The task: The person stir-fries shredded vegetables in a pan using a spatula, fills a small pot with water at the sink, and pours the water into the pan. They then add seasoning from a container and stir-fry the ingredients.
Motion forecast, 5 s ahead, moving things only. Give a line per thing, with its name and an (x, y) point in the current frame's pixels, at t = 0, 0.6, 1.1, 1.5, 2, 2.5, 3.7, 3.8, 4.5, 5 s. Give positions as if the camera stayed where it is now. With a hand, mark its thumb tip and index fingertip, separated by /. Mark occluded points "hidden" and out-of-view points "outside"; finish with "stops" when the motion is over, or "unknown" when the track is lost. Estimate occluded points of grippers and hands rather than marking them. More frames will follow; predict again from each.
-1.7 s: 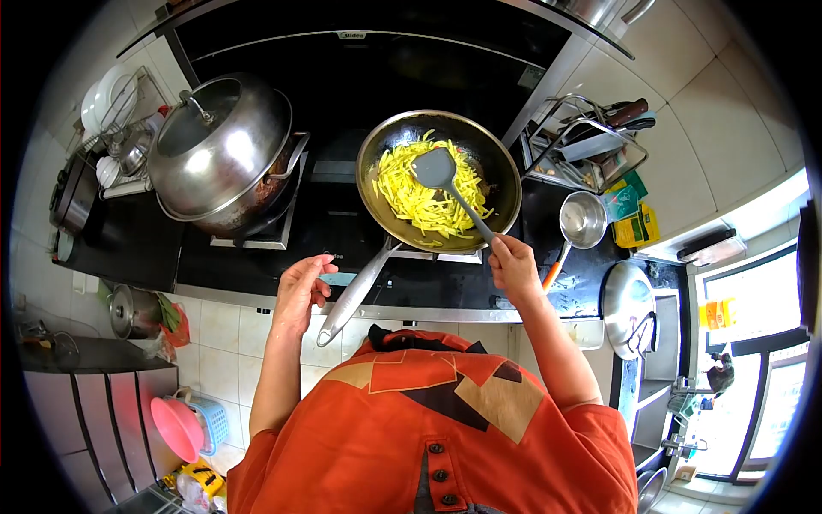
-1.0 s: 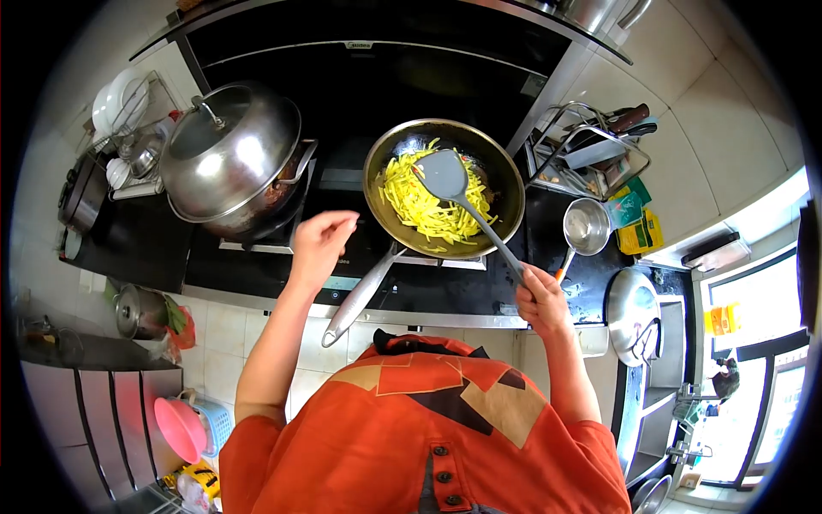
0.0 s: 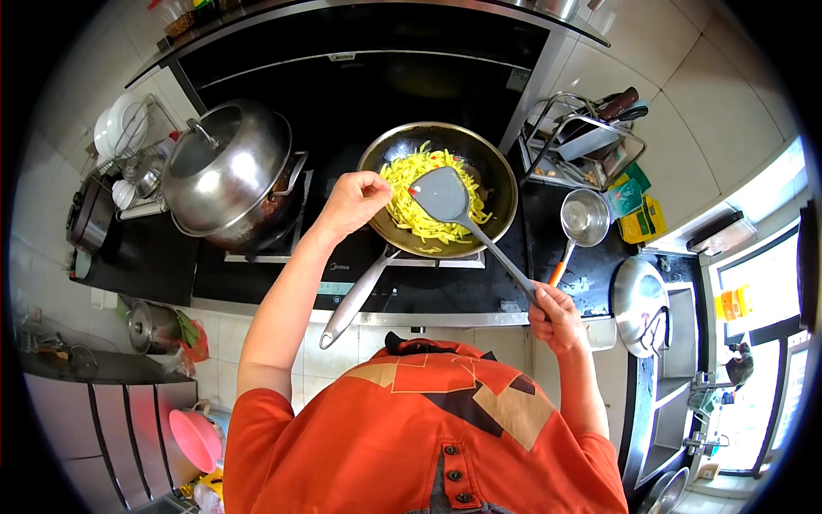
small vegetable shred: (390, 193) (473, 262) (597, 380) hidden hidden hidden hidden hidden (688, 436) (684, 433)
left hand: (391, 195)/(388, 196) (468, 267)/(464, 269) (594, 383)/(588, 379) (640, 433)/(640, 429) (651, 411)/(647, 411) (670, 407)/(664, 411) (684, 418)/(686, 417) (683, 418)/(685, 416) (677, 402)/(674, 405) (677, 398)/(673, 400)
right hand: (540, 289)/(525, 285) (516, 278)/(518, 251) (600, 387)/(589, 375) (634, 419)/(628, 419) (655, 444)/(652, 446) (679, 442)/(674, 446) (685, 417)/(681, 410) (680, 418)/(677, 412) (694, 436)/(695, 431) (699, 427)/(694, 417)

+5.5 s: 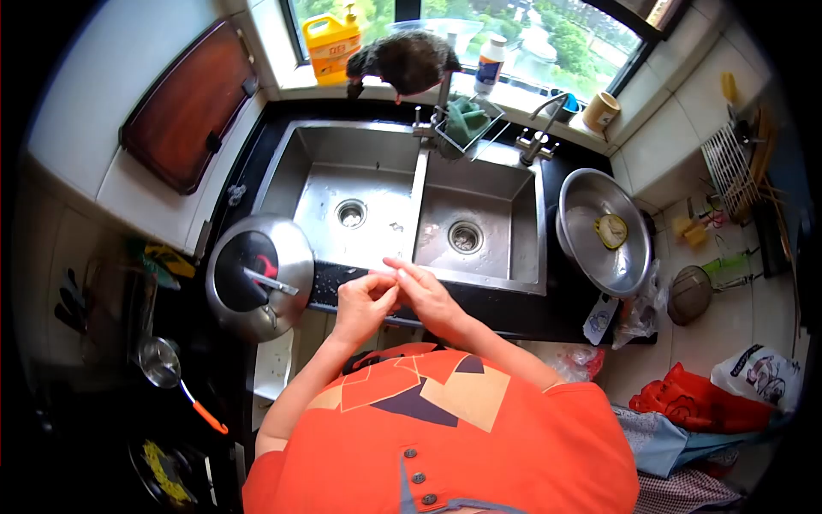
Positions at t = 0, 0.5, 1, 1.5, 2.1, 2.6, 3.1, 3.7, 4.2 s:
grey spatula: (181, 474) (181, 474) (181, 474) (181, 474) (181, 474) (181, 474) (181, 474) (181, 470) (164, 445)
small vegetable shred: (421, 291) (408, 301) hidden hidden hidden hidden hidden hidden hidden
left hand: (396, 288)/(395, 285) (406, 306)/(404, 302) (332, 330)/(336, 328) (341, 321)/(345, 319) (346, 325)/(351, 326) (326, 381)/(336, 392) (267, 512)/outside outside outside
right hand: (399, 274)/(384, 264) (417, 297)/(413, 298) (508, 257)/(510, 254) (508, 261)/(479, 255) (633, 215)/(624, 243) (462, 203)/(471, 231) (261, 477)/(283, 482) outside/(181, 504) (151, 462)/(145, 458)

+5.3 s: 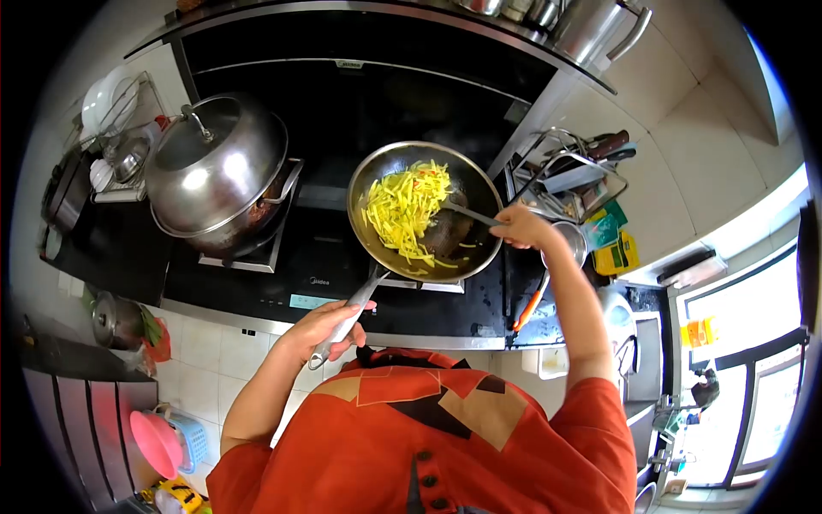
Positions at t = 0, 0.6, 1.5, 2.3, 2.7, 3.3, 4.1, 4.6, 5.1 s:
grey spatula: (465, 212) (444, 180) (451, 178) (453, 203) (472, 212) (483, 226) stops
shredded yellow vegetables: (406, 209) (398, 214) (406, 208) (417, 222) (419, 223) (426, 219) stops
steel seasoning cup: hidden hidden hidden hidden hidden outside (513, 83) (412, 253) (414, 264)
small metal spoon: hidden hidden hidden hidden hidden hidden hidden (426, 260) (439, 273)
left hand: (356, 306)/(373, 306) (353, 298)/(378, 304) (363, 306)/(387, 311) (360, 301)/(383, 307) (362, 303)/(371, 299) (506, 32)/outside (530, 129)/(471, 12) (416, 282)/(389, 199) (407, 291)/(412, 227)
right hand: (494, 234)/(499, 236) (476, 204)/(474, 202) (502, 214)/(500, 212) (494, 237)/(500, 228) (517, 249)/(520, 244) (515, 285)/(515, 264) (552, 258)/(554, 229) (447, 266)/(440, 252) (461, 270)/(453, 271)

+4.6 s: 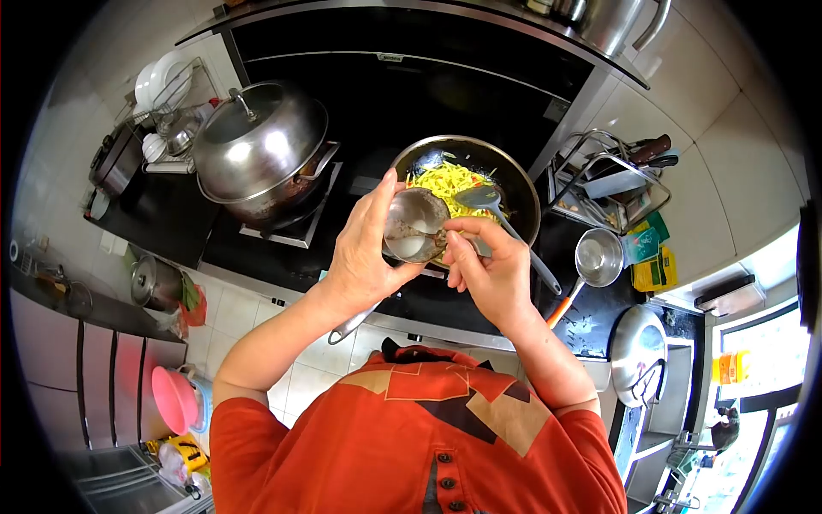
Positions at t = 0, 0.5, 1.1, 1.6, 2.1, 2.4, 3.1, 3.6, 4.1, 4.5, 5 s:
grey spatula: (505, 224) (505, 224) (505, 224) (505, 224) (505, 224) (508, 224) (515, 224) (540, 244) (458, 214) (487, 258) (540, 207)
shredded yellow vegetables: (450, 189) (450, 189) (450, 189) (450, 189) (450, 189) (450, 189) (450, 189) (450, 189) (440, 201) stops
steel seasoning cup: (415, 225) (418, 238) (422, 236) (374, 228) (380, 220) (461, 184) hidden hidden hidden hidden hidden
small metal spoon: (429, 234) (444, 250) (451, 246) (492, 132) (522, 146) (496, 187) hidden hidden hidden hidden hidden
left hand: (422, 258)/(389, 169) (415, 268)/(411, 197) (420, 266)/(414, 190) (390, 254)/(348, 176) (396, 244)/(355, 166) (470, 220)/(446, 117) outside (369, 277)/(388, 283) (374, 286)/(397, 290) (382, 290)/(403, 291) (371, 291)/(393, 294)
right hand: (449, 241)/(445, 228) (465, 249)/(459, 250) (489, 240)/(482, 245) (536, 138)/(526, 140) (556, 149)/(548, 151) (528, 177)/(518, 162) (546, 270)/(555, 248) (578, 270)/(580, 272) (487, 243)/(483, 245) (537, 281)/(539, 280) (566, 219)/(571, 230)

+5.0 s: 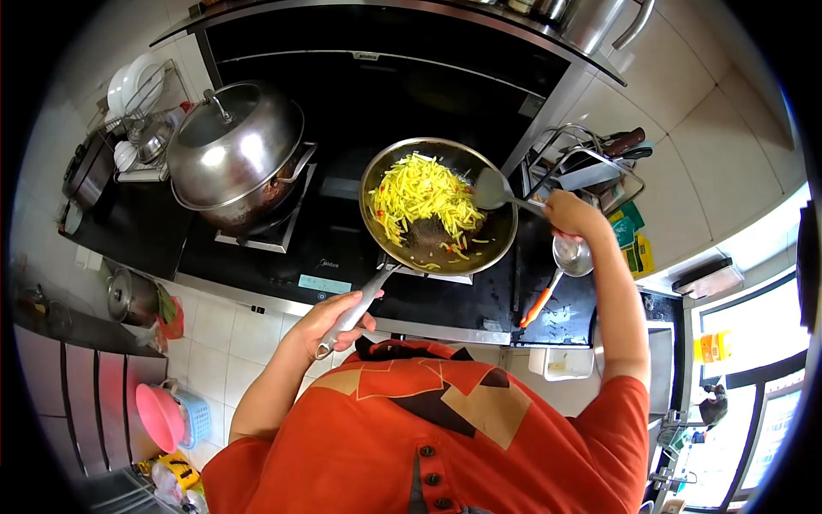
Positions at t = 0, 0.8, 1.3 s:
grey spatula: (519, 202) (426, 197) (433, 209)
shredded yellow vegetables: (421, 202) (399, 214) (399, 208)
right hand: (546, 212)/(550, 223) (467, 211)/(468, 211) (475, 240)/(473, 241)

